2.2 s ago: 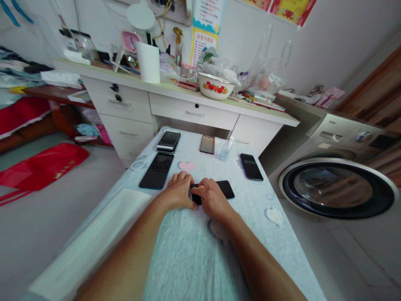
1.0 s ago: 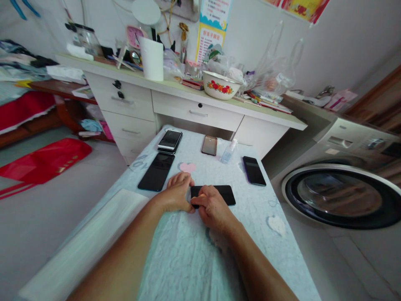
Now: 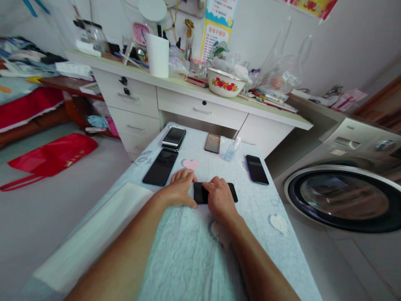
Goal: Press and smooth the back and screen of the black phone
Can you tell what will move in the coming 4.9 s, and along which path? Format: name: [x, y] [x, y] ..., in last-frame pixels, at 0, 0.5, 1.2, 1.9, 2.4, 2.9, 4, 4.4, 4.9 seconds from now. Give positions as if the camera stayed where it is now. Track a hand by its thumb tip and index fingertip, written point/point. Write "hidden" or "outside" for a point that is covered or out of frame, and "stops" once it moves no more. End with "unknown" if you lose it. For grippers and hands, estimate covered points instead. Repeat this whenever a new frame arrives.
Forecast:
right hand: [208, 188]/[202, 187] [200, 192]/[195, 186] [204, 203]/[191, 201] [213, 201]/[205, 205] [211, 196]/[200, 193] [205, 197]/[199, 195] [214, 207]/[206, 197] [212, 207]/[206, 197] [217, 207]/[207, 196]

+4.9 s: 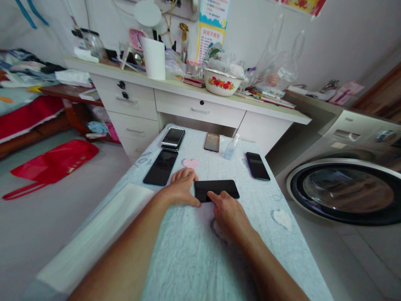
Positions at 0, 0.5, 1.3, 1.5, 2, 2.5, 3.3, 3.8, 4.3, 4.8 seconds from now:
right hand: [219, 205]/[209, 194] [221, 204]/[211, 195] [219, 201]/[212, 197] [218, 200]/[212, 197] [215, 201]/[209, 198] [216, 204]/[210, 201] [216, 203]/[210, 198] [219, 203]/[212, 196] [215, 205]/[208, 198] [225, 200]/[220, 195]

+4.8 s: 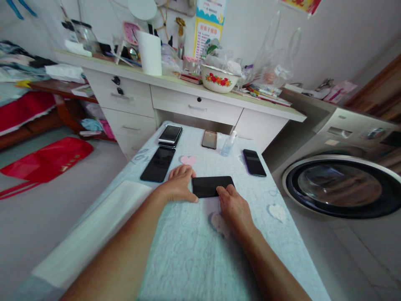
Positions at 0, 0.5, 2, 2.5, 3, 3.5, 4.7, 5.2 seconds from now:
right hand: [222, 195]/[217, 191] [209, 202]/[203, 199] [218, 200]/[211, 197] [225, 195]/[219, 192] [228, 192]/[224, 189] [218, 198]/[213, 195] [227, 192]/[223, 189] [225, 194]/[219, 193]

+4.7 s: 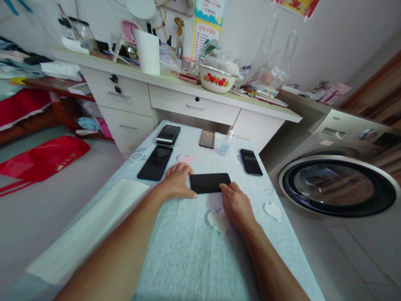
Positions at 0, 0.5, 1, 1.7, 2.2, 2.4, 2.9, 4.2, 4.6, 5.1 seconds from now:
right hand: [224, 191]/[219, 188] [221, 193]/[216, 191] [227, 189]/[222, 186] [231, 187]/[228, 185] [231, 188]/[228, 185] [228, 189]/[224, 186] [229, 189]/[224, 186] [227, 189]/[222, 185] [220, 191]/[216, 189] [217, 189]/[213, 189]

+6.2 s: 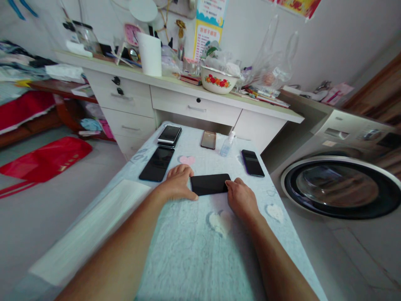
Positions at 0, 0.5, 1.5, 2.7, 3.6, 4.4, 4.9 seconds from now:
right hand: [229, 185]/[225, 185] [230, 186]/[227, 187] [217, 192]/[212, 189] [230, 184]/[227, 182] [225, 187]/[220, 184] [218, 188]/[213, 186] [224, 185]/[220, 183]

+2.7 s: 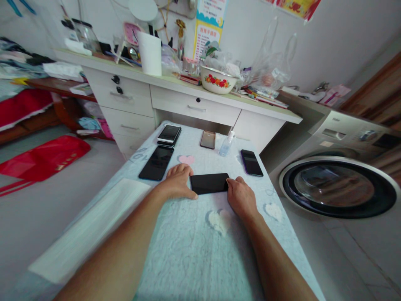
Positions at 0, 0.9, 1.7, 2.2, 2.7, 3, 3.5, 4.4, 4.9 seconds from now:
right hand: [230, 183]/[226, 181] [224, 186]/[220, 183] [217, 187]/[212, 185] [224, 184]/[220, 182] [230, 181]/[226, 180] [231, 181]/[229, 182] [226, 184]/[223, 182] [212, 185]/[209, 187] [216, 184]/[210, 182]

